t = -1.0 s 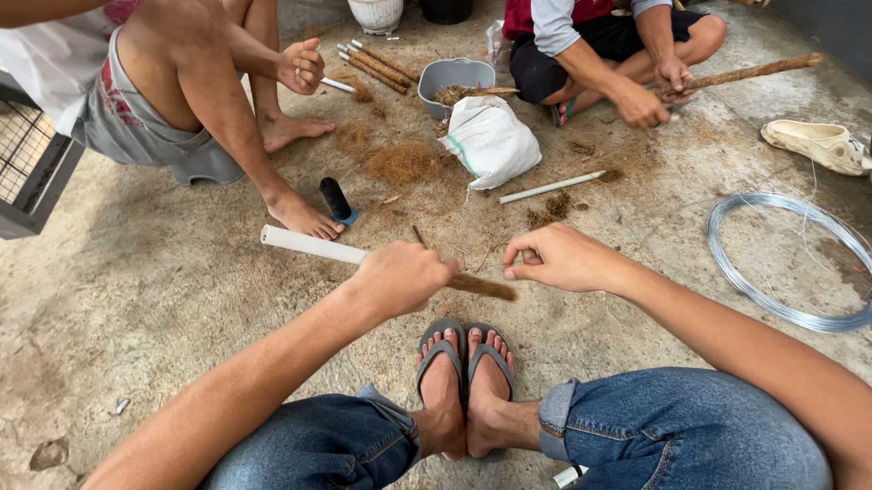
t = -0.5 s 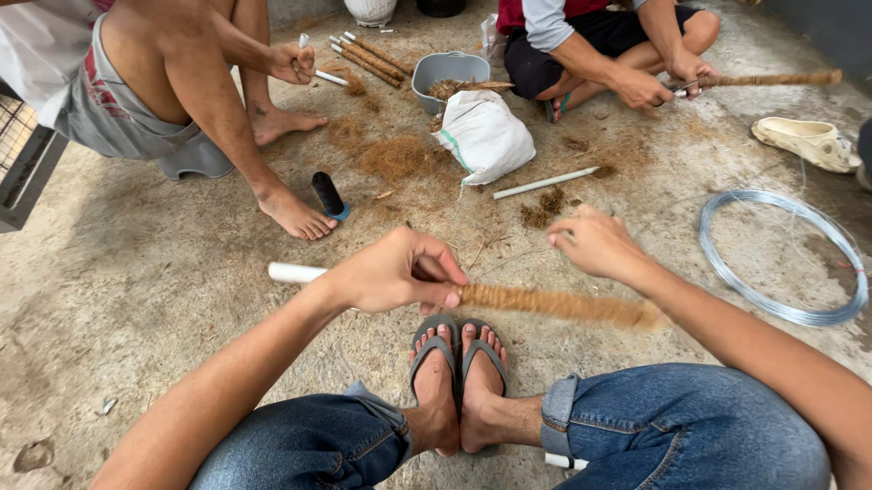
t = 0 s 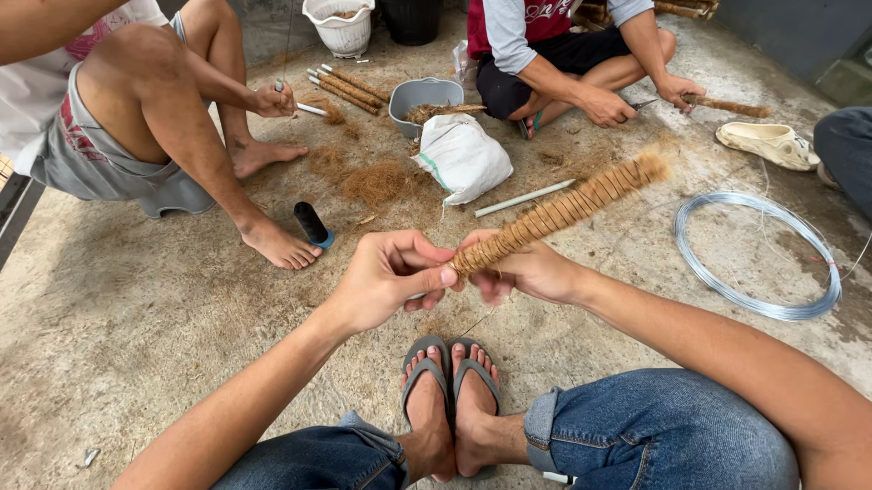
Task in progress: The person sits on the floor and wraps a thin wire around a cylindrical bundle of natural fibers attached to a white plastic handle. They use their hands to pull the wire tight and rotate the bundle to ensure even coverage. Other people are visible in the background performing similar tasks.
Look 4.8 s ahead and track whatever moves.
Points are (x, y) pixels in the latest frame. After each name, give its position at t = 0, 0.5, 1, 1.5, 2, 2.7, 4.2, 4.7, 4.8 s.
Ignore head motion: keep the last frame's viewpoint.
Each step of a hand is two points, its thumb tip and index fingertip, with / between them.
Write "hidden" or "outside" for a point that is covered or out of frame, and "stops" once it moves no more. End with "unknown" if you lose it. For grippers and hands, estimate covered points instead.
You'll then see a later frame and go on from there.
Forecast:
fiber-wrapped white plastic pole: (493, 249) (516, 285) (473, 198) (469, 218) (458, 237) (460, 230) (445, 232) (409, 235) (402, 236)
thin wrapping wire: (477, 267) (472, 264) (492, 266) (510, 281) hidden hidden hidden hidden hidden
left hand: (449, 274)/(452, 266) (472, 305)/(468, 287) (447, 238)/(442, 230) (438, 244)/(438, 240) (449, 264)/(461, 240) (456, 262)/(463, 238) (459, 258)/(458, 239) unknown
right hand: (484, 252)/(463, 262) (483, 260)/(477, 252) (478, 236)/(465, 229) (461, 248)/(468, 245) (466, 269)/(455, 252) (466, 259)/(460, 241) (460, 272)/(452, 261) unknown

